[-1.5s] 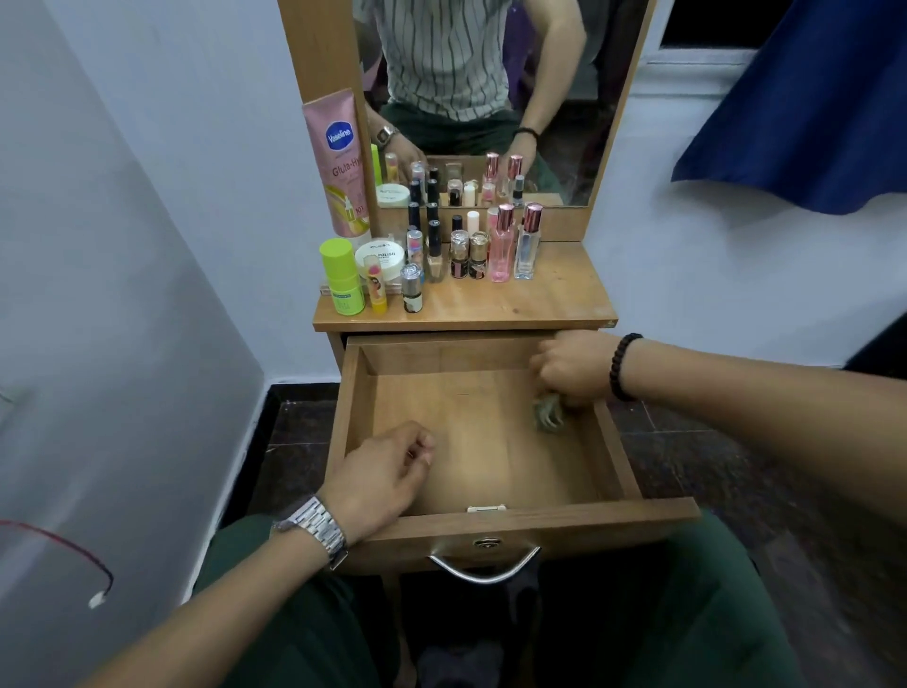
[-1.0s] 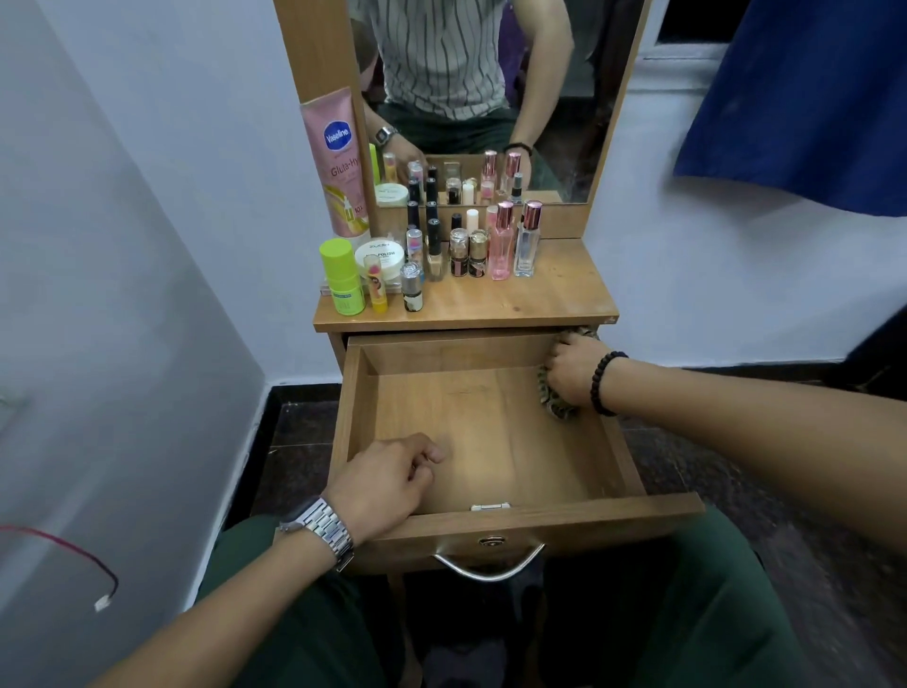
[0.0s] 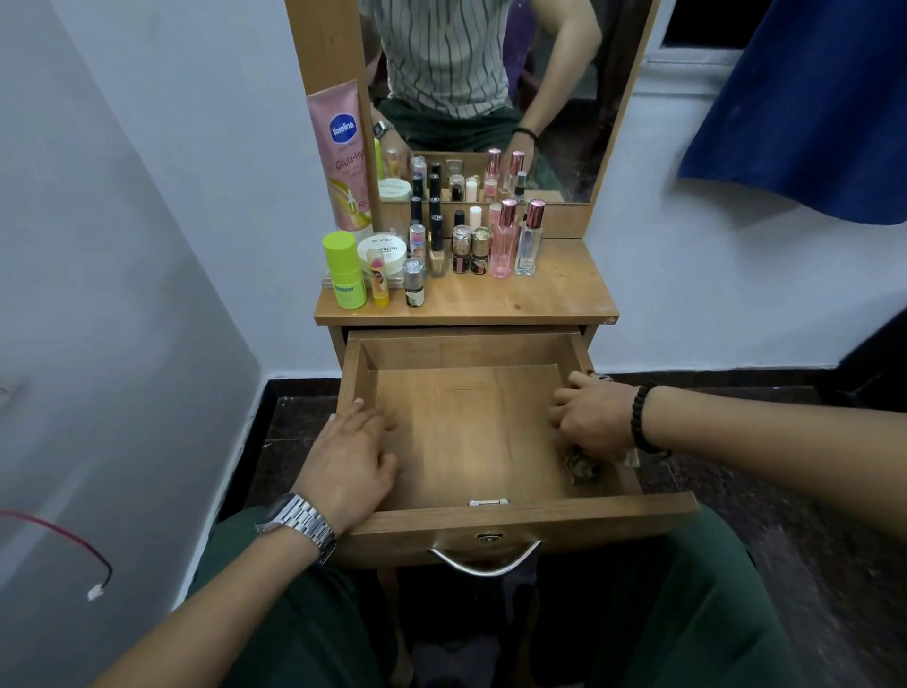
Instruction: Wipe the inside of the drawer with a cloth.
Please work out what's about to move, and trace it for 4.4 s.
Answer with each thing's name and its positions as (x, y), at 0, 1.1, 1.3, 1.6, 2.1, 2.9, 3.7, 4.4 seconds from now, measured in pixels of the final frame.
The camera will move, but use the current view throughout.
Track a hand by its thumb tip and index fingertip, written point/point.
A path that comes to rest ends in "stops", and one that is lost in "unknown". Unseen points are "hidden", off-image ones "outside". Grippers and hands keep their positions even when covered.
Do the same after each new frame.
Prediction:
green checkered cloth: (581, 462) (600, 454) (599, 484) (597, 446) (593, 358) (465, 410) (383, 365) (398, 375)
left hand: (391, 441)/(399, 408) (392, 442)/(399, 413) (391, 442)/(399, 413) (393, 444)/(397, 409) (392, 445)/(398, 410) (395, 441)/(401, 412) (388, 443)/(365, 367) (388, 442)/(349, 360)
right hand: (587, 454)/(569, 445) (589, 439)/(571, 444) (586, 480)/(576, 467) (577, 425)/(575, 416) (545, 402)/(550, 399) (483, 425)/(468, 391) (379, 360)/(382, 358) (400, 363)/(402, 365)

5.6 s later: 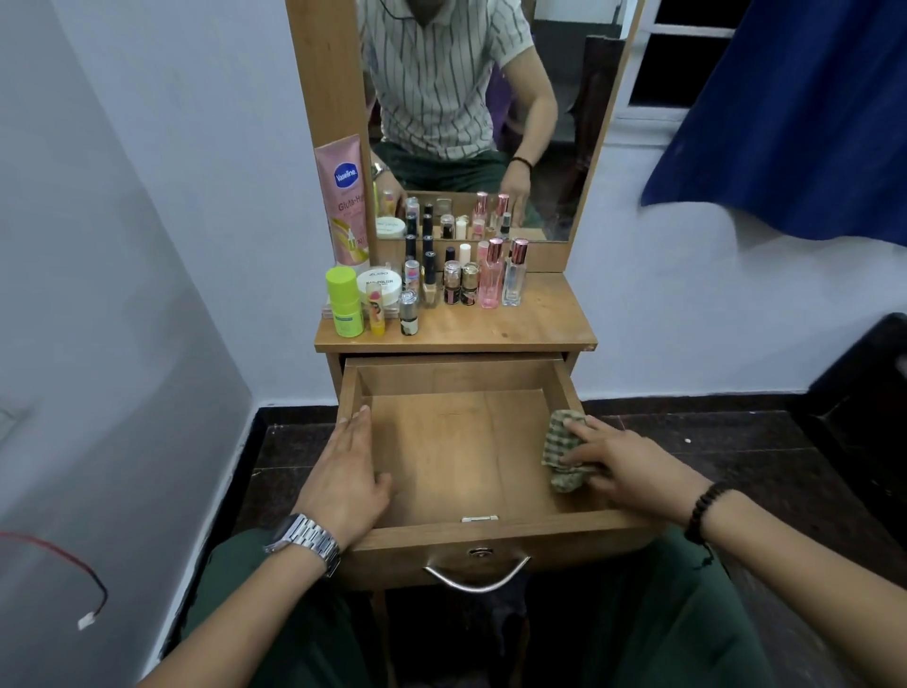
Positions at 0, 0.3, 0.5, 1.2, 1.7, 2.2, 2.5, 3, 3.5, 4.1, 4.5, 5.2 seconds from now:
green checkered cloth: (565, 448) (545, 396) (553, 411) (456, 532) (442, 509) (388, 544) (346, 417) (355, 400) (350, 451) (348, 374) (368, 371) (502, 377)
left hand: (386, 464)/(365, 396) (387, 461)/(365, 395) (385, 462)/(366, 397) (368, 457)/(394, 437) (424, 524)/(440, 497) (388, 507)/(385, 502) (317, 385)/(327, 407) (358, 405)/(336, 368) (354, 468)/(355, 427) (343, 382)/(330, 371) (353, 388)/(353, 354) (477, 386)/(498, 359)
right hand: (581, 467)/(554, 448) (554, 418)/(532, 397) (563, 425)/(543, 421) (482, 565)/(437, 512) (428, 586)/(381, 570) (489, 489)/(488, 421) stops

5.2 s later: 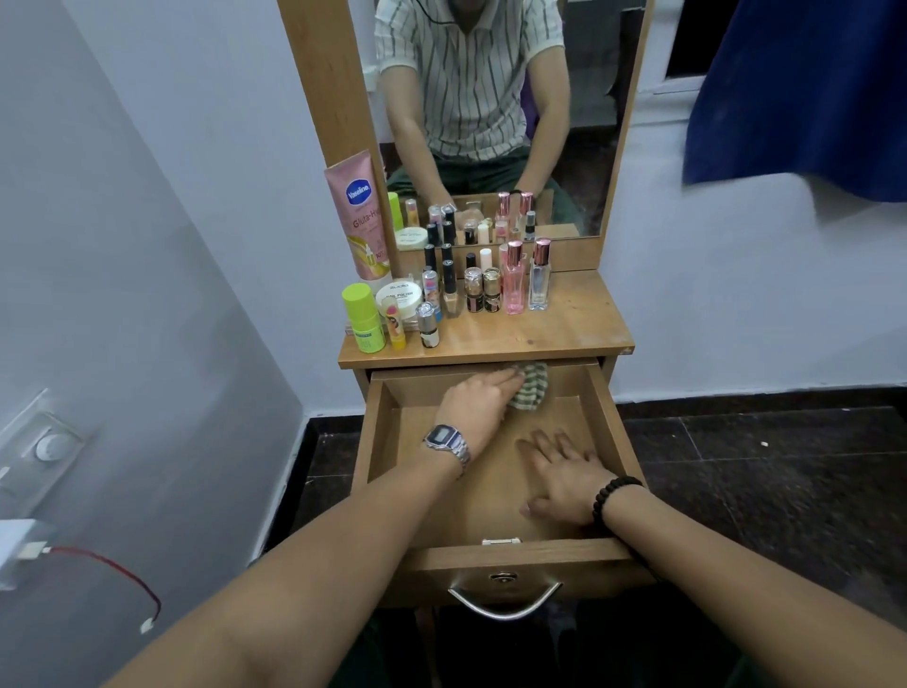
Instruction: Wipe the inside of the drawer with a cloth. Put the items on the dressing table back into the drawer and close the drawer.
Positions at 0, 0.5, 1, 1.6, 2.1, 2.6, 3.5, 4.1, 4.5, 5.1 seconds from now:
green checkered cloth: (529, 386) (479, 428) (464, 473) (534, 397) (586, 281) (580, 296) stops
pink Vaseline lotion tube: (360, 217) (360, 217) (360, 217) (360, 217) (360, 217) (360, 217) (363, 218) (352, 255) (431, 455) (409, 473)
left hand: (502, 396)/(524, 367) (445, 436)/(473, 410) (453, 449)/(466, 452) (509, 412)/(523, 413) (501, 459)/(517, 447) (483, 457)/(500, 441) (348, 199)/(361, 183) (317, 221)/(341, 187) (419, 426)/(435, 389) (400, 524)/(424, 452)
right hand: (523, 506)/(519, 439) (535, 456)/(524, 460) (513, 414)/(506, 410) (559, 387)/(547, 338) (618, 285)/(597, 262) (608, 301)/(598, 272) (518, 396)/(499, 336) (476, 381)/(463, 342) (443, 453)/(437, 447) (430, 471)/(422, 458)

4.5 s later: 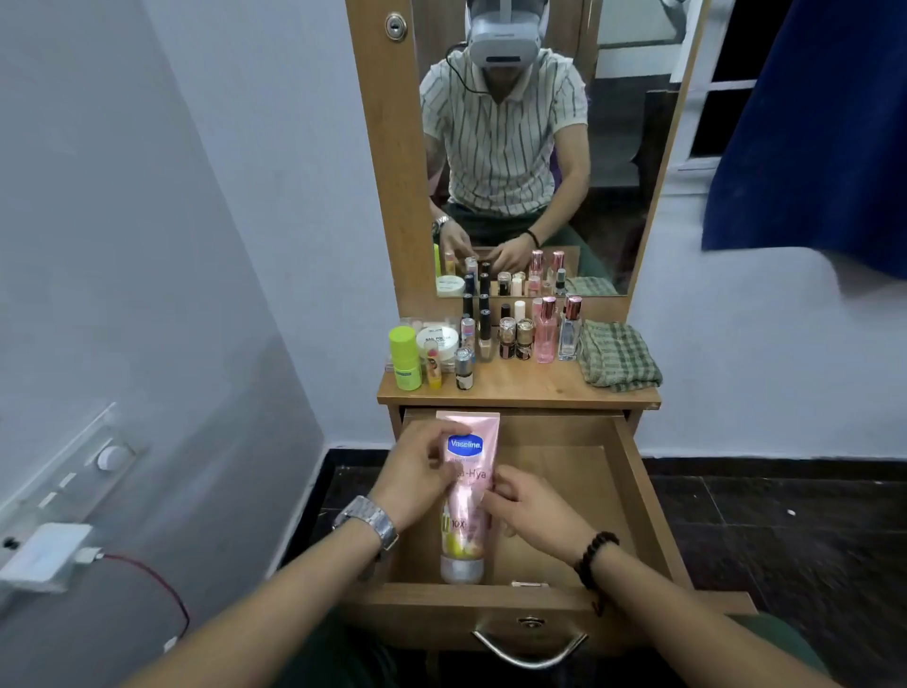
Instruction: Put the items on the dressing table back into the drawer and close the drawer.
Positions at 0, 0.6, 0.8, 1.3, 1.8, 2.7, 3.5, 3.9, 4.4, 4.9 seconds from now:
pink Vaseline lotion tube: (465, 495) (438, 512) (438, 502) stops
round white cream jar: (438, 342) (438, 342) (438, 342) (438, 342) (438, 342) (438, 342) (378, 336) (281, 312) (435, 488) (568, 493)
flat clear plastic case: hidden (427, 350) (427, 350) (427, 350) (429, 353) (426, 351) (363, 348) (279, 329) (415, 480) (543, 484)
left hand: (455, 466)/(473, 431) (429, 562)/(454, 492) (429, 549)/(453, 474) (363, 358)/(371, 365) (407, 325)/(399, 340) (397, 339)/(399, 339) (345, 338)/(344, 343) (263, 317)/(262, 318) (402, 464)/(408, 468) (527, 468)/(527, 470)
right hand: (478, 494)/(471, 487) (459, 511)/(452, 497) (456, 509)/(448, 491) (430, 277)/(436, 290) (390, 272)/(421, 300) (388, 269)/(421, 295) (349, 288)/(378, 302) (290, 336)/(280, 292) (423, 522)/(416, 453) (548, 516)/(559, 473)

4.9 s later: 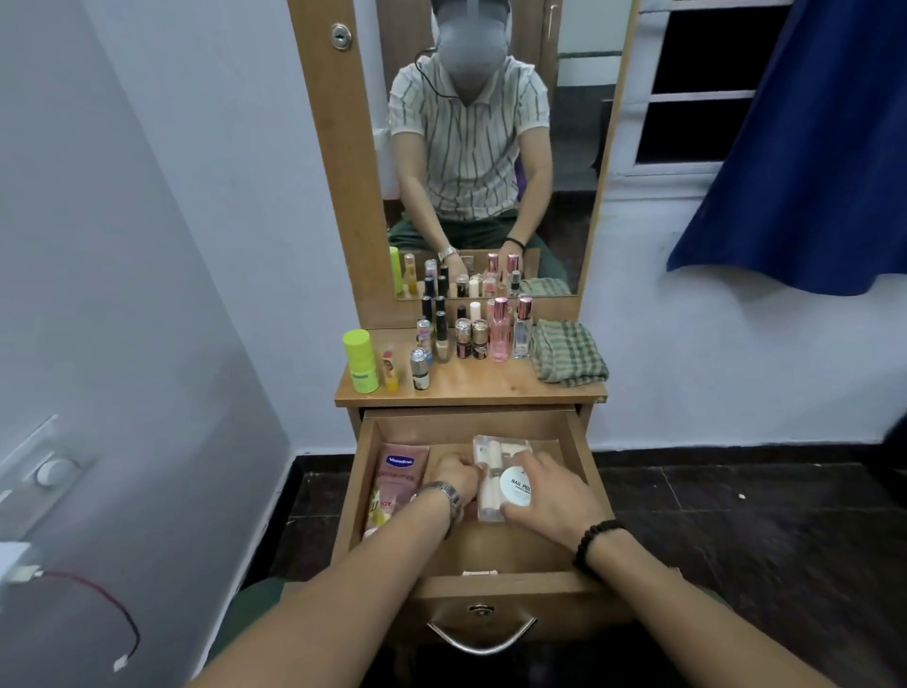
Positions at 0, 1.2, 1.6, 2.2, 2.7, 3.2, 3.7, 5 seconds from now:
round white cream jar: (519, 485) (530, 481) (528, 471) (534, 453) (545, 442) stops
flat clear plastic case: (499, 478) (523, 468) (520, 473) (521, 483) (526, 481) (522, 481) (525, 473) (525, 473)
left hand: (483, 463)/(483, 466) (521, 518)/(511, 476) (503, 456)/(504, 450) (516, 460)/(523, 449) (519, 446)/(529, 440) (506, 445)/(518, 440) (493, 352)/(502, 349) (502, 332)/(509, 295)
right hand: (501, 508)/(512, 467) (508, 503)/(525, 455) (522, 493)/(522, 445) (549, 460)/(535, 440) (546, 459)/(538, 441) (537, 466)/(525, 425) (533, 464)/(514, 424) (521, 489)/(509, 433)

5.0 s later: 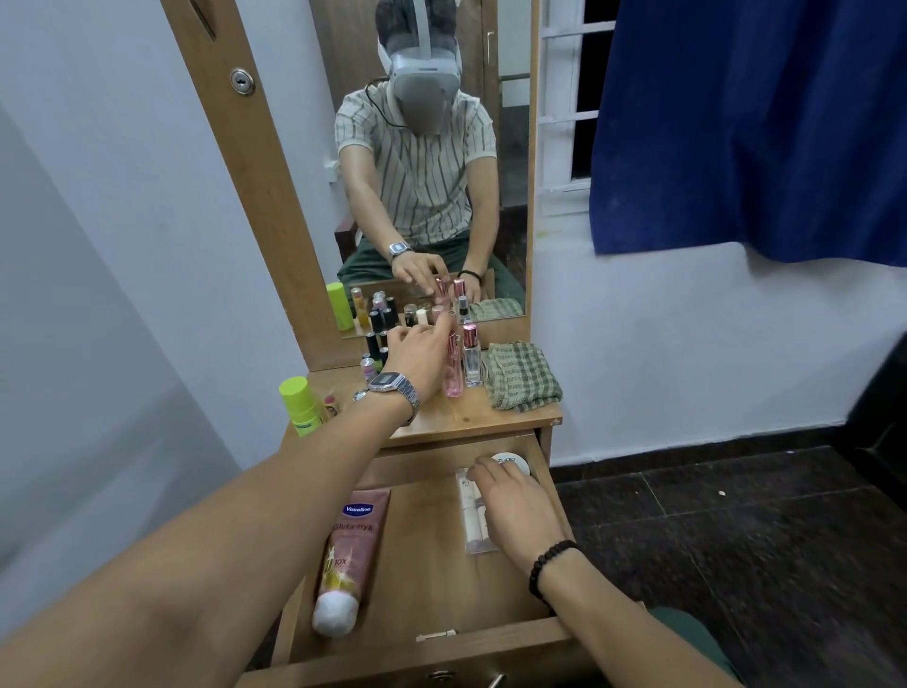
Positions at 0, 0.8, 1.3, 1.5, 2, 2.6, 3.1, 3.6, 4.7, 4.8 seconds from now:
pink perfume bottle: (452, 363) (449, 446) (489, 550) (492, 568) (502, 579) stops
clear perfume bottle with pink cap: (472, 356) (472, 356) (472, 356) (472, 356) (472, 356) (472, 356) (472, 356) (471, 359) (491, 533) (497, 548)
left hand: (449, 362)/(451, 324) (450, 452)/(437, 410) (456, 544)/(460, 533) (461, 581)/(461, 572) (480, 582)/(471, 568) (483, 570)/(470, 565) (470, 368)/(474, 335) (470, 347)/(473, 325) (456, 533)/(465, 517) (460, 557)/(471, 536)
right hand: (484, 526)/(467, 468) (449, 483)/(461, 425) (513, 563)/(509, 535) (509, 555)/(508, 537) (520, 539)/(505, 529) (518, 550)/(507, 531) (478, 550)/(477, 508) (488, 530)/(478, 499) (509, 553)/(509, 526) (517, 567)/(516, 543)

